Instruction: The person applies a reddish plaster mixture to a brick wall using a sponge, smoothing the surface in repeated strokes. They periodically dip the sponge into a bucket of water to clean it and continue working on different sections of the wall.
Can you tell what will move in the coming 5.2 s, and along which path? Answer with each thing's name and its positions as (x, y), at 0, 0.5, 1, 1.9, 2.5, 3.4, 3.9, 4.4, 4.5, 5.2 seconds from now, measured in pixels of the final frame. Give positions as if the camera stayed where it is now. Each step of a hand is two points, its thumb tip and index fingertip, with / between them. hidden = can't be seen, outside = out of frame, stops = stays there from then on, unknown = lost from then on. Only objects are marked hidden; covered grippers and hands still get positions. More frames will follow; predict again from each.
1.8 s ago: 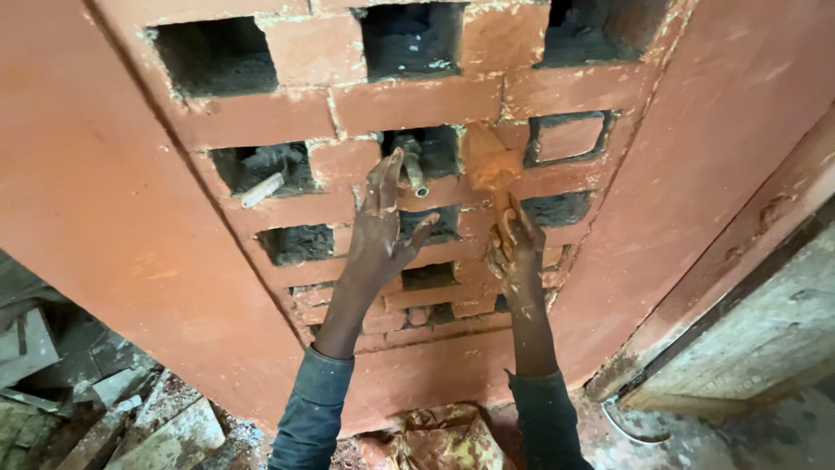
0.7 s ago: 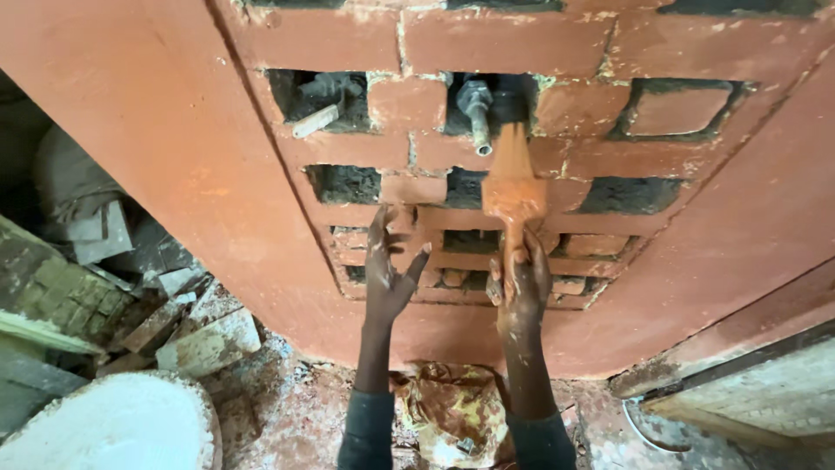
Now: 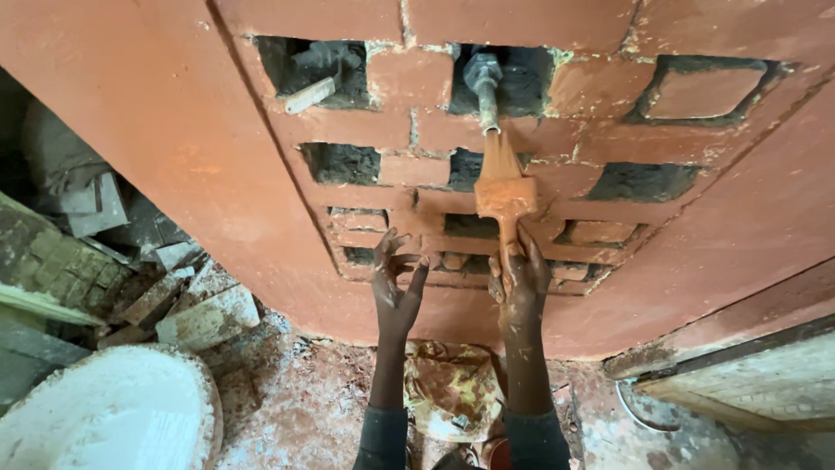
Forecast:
orange paint-coated brush: (505, 196) (484, 225) (435, 205) (413, 251) (439, 269) (460, 278) (375, 263) (426, 258) (464, 265) (342, 247)
left hand: (424, 261)/(394, 231) (410, 270)/(380, 242) (355, 249)/(333, 220) (307, 234)/(296, 216) (310, 233)/(301, 217) (322, 243)/(314, 227) (313, 243)/(305, 227) (307, 243)/(298, 226) (306, 242)/(297, 226) (278, 227)/(270, 218)
right hand: (513, 248)/(512, 221) (491, 269)/(491, 247) (419, 244)/(439, 225) (408, 283)/(412, 274) (430, 286)/(422, 293) (459, 295)/(447, 297) (391, 285)/(379, 291) (436, 279)/(424, 279) (462, 281)/(450, 277) (358, 268)/(354, 271)

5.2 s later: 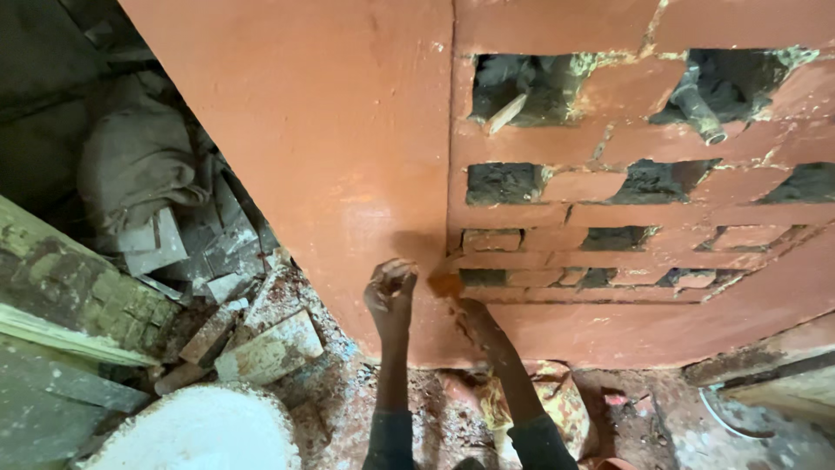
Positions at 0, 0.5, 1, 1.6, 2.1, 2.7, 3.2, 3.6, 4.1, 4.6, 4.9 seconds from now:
orange paint-coated brush: (445, 283) (453, 288) (494, 301) (575, 422) (566, 438) (546, 414) (528, 393) (514, 377) (459, 359) (468, 382) (471, 365)
left hand: (414, 273)/(404, 264) (377, 276)/(368, 270) (407, 305)/(398, 296) (499, 407)/(498, 385) outside/(538, 450) outside (516, 422)/(518, 408) (432, 366)/(421, 359) (414, 374)/(393, 369) (434, 370)/(422, 362) (434, 365)/(428, 359)
right hand: (466, 303)/(462, 307) (483, 301)/(477, 306) (508, 332)/(500, 336) (585, 436)/(570, 440) (565, 452)/(569, 452) (558, 408)/(565, 402) (554, 402)/(560, 391) (528, 403)/(534, 386) (469, 382)/(472, 366) (474, 390)/(482, 384) (479, 376)/(484, 378)

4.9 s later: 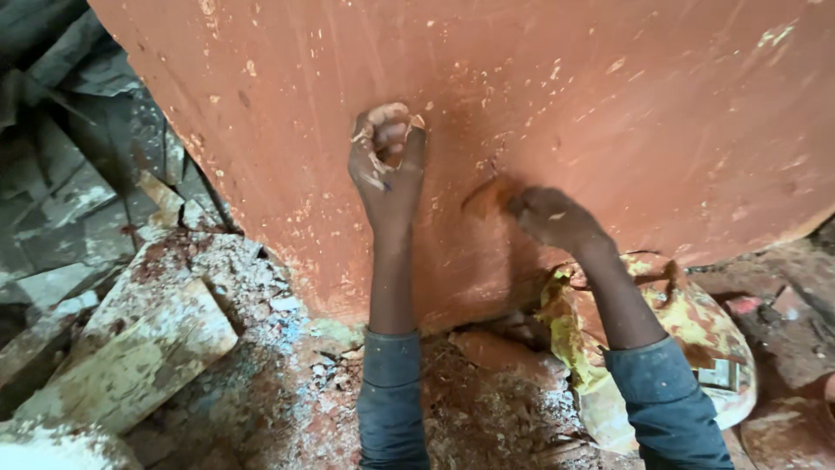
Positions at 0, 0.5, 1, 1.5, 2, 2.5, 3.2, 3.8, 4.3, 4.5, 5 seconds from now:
orange paint-coated brush: (493, 198) (560, 79) (448, 195) (495, 105) (482, 139) (500, 114) (491, 114) (483, 111) (465, 126) (468, 123) (472, 116)
left hand: (417, 123)/(400, 114) (412, 121)/(407, 108) (431, 124)/(428, 113) (427, 128)/(426, 120) (421, 130)/(422, 121) (419, 132)/(416, 121) (410, 128)/(410, 119) (373, 121)/(372, 118) stops
right hand: (514, 211)/(522, 221) (578, 121)/(575, 139) (467, 210)/(470, 205) (518, 137)/(523, 145) (505, 162)/(514, 166) (528, 142)/(542, 155) (517, 144)/(531, 152) (514, 142)/(527, 153) (495, 152)/(528, 162) (493, 153)/(527, 159) (494, 149)/(517, 158)

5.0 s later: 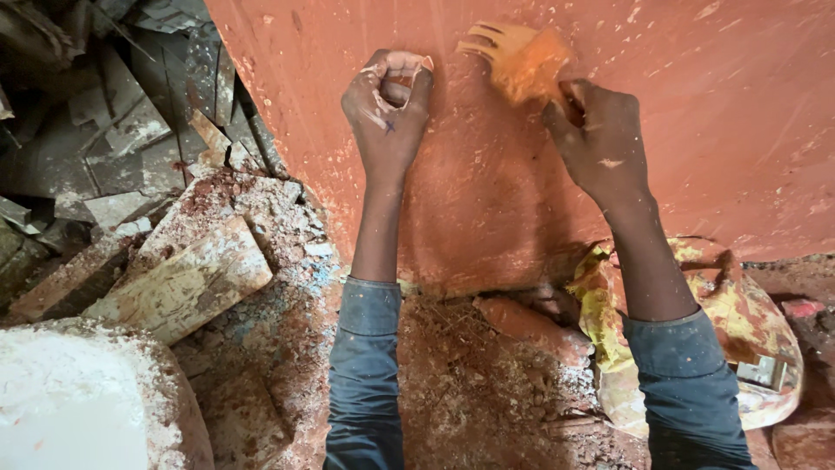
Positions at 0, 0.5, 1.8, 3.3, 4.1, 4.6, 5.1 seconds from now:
orange paint-coated brush: (531, 65) (518, 77) (505, 84) (455, 184) (497, 110) (575, 86) outside
left hand: (423, 65)/(423, 66) (433, 73)/(434, 69) (402, 69)/(377, 49) (359, 65)/(377, 75) (381, 64)/(389, 71) (434, 88)/(447, 96) (665, 414)/(666, 414)
right hand: (550, 104)/(575, 116) (542, 117)/(568, 122) (528, 123)/(539, 118) (473, 200)/(477, 198) (518, 140)/(527, 108) (597, 124)/(612, 106) outside

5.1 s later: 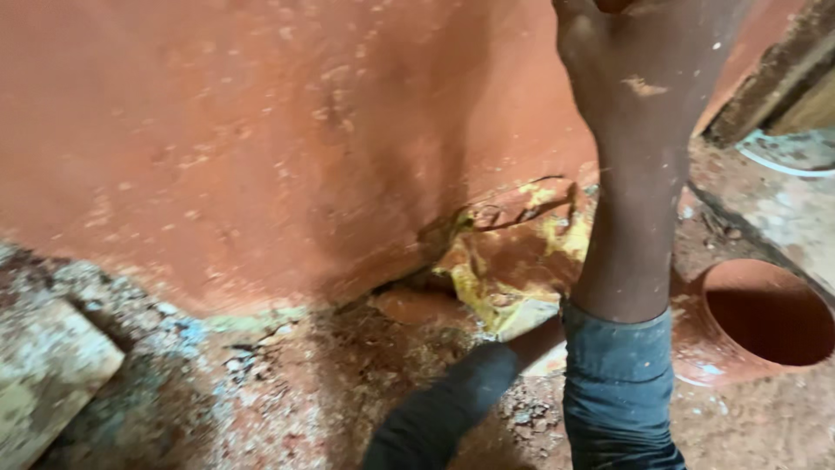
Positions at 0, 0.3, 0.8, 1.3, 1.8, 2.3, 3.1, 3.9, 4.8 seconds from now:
orange paint-coated brush: (613, 4) (626, 19) (611, 15) (567, 32) (566, 32) hidden hidden (365, 406) hidden
small red paint bucket: (754, 320) (754, 320) (779, 320) (772, 325) (740, 358) (625, 466) (438, 463) (347, 441) (334, 403)
left hand: (557, 331)/(558, 330) (608, 389)/(608, 386) (612, 391)/(613, 385) (624, 382)/(625, 373) (613, 369)/(614, 355) (649, 386)/(652, 367) (451, 383)/(441, 369) (350, 370)/(350, 353) (323, 320)/(326, 306)
right hand: (579, 5)/outside (622, 20)/(641, 11) (614, 26)/(637, 14) (571, 55)/(601, 21) (556, 43)/(593, 13) (674, 114)/(728, 76) (457, 180)/(471, 129) (371, 403)/(378, 387) outside/(330, 466)

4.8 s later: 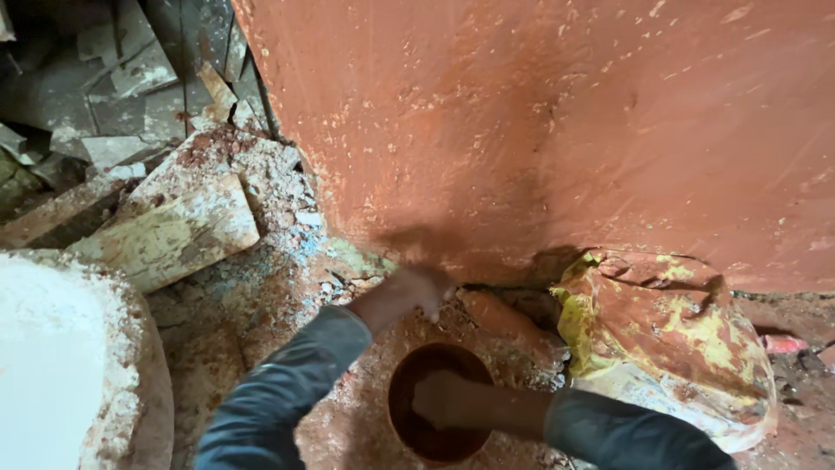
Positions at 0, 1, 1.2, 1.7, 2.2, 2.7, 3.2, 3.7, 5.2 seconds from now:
orange paint-coated brush: hidden (607, 44) (661, 47) (555, 67) (410, 138) (647, 63) (533, 80) (448, 103) (628, 13)
left hand: (446, 302)/(454, 292) (426, 67)/(416, 41) (423, 68)/(422, 51) (402, 40)/(400, 40) (401, 35)/(399, 30) (406, 27)/(400, 28) (444, 31)/(442, 30) (412, 30)/(411, 29) (407, 7)/(404, 12)
right hand: (410, 432)/(417, 421) (613, 94)/(642, 57) (684, 110)/(738, 70) (553, 130)/(571, 112) (425, 190)/(429, 176) (656, 111)/(673, 97) (541, 116)/(546, 89) (480, 144)/(476, 120) (608, 61)/(609, 68)

